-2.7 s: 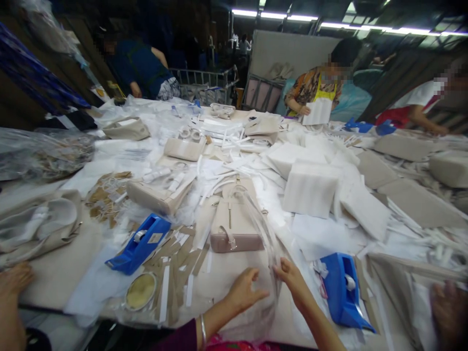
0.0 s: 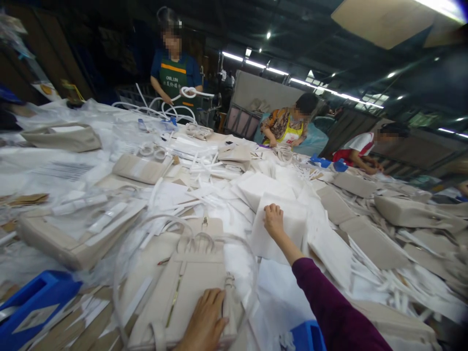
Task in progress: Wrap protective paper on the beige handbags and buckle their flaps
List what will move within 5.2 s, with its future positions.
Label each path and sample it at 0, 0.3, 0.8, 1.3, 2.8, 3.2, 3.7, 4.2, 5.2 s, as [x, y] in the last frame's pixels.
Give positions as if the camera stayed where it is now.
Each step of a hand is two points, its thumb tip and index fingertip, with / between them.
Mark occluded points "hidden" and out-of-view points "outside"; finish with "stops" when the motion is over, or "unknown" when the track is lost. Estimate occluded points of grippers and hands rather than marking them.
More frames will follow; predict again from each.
white protective sheet: [278, 229] [279, 231] [239, 252] [192, 291] [187, 292] [175, 306] hidden hidden hidden
plastic-wrapped bag strap: [250, 258] [250, 258] hidden hidden [249, 257] [256, 279] [239, 300] [219, 320] outside
left hand: [223, 323]/[226, 295] [230, 317]/[231, 281] outside/[252, 348] outside/[235, 344] [207, 296]/[215, 274] [204, 299]/[212, 277] [207, 295]/[222, 288] unknown
right hand: [267, 218]/[265, 212] [275, 221]/[270, 218] [239, 210]/[236, 211] [191, 251]/[185, 253] [256, 283]/[257, 281] [249, 274]/[254, 278] [228, 302]/[233, 305] [241, 344]/[243, 327] outside/[216, 348]

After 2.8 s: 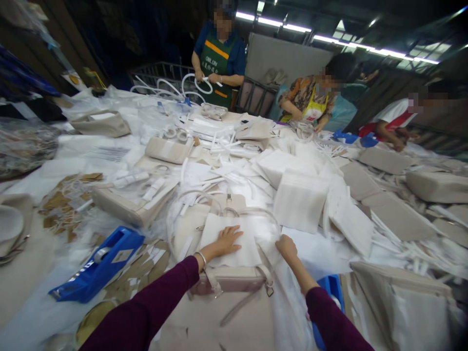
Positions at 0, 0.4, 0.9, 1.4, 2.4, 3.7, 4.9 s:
plastic-wrapped bag strap: [272, 222] [288, 229] [282, 235] [264, 250] [249, 290] [263, 308] [251, 268]
left hand: [240, 248]/[244, 233] [238, 250]/[242, 235] [249, 238]/[258, 236] unknown
right hand: [279, 242]/[280, 241] [283, 225]/[286, 229] [273, 236]/[278, 237] [282, 265]/[282, 257] [277, 274]/[260, 270] [274, 346]/[258, 334] unknown

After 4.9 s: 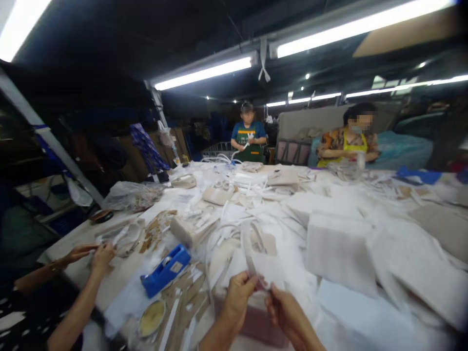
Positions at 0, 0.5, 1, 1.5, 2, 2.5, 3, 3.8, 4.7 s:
plastic-wrapped bag strap: [252, 265] [255, 276] [263, 278] [271, 275] [262, 277] [259, 273] [264, 262] [266, 257] [265, 256]
left hand: [259, 275]/[262, 278] [255, 278]/[258, 272] [265, 289]/[267, 280] [276, 303]/[267, 277] [264, 263]/[273, 265] [263, 258]/[270, 264] [265, 249]/[268, 252] [266, 242]/[269, 251] unknown

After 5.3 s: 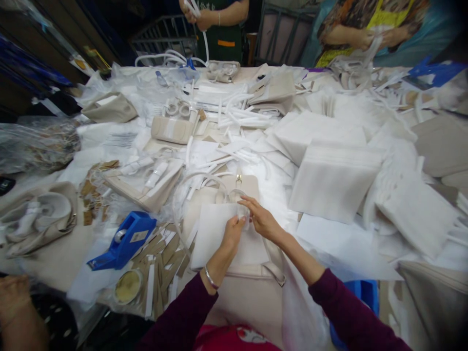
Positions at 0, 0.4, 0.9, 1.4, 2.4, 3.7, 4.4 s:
plastic-wrapped bag strap: [243, 214] [240, 217] [244, 219] [244, 216] [249, 226] [253, 234] [248, 237]
left hand: [249, 216]/[249, 219] [243, 215]/[246, 220] [242, 216]/[246, 220] [243, 216]/[246, 221] [251, 226]/[253, 230] [257, 230]/[252, 230] [251, 238]/[247, 234]
right hand: [257, 220]/[242, 211] [245, 217]/[239, 220] [255, 222]/[260, 221] [251, 227]/[255, 221] [286, 280]/[277, 260] [287, 271]/[281, 271] unknown

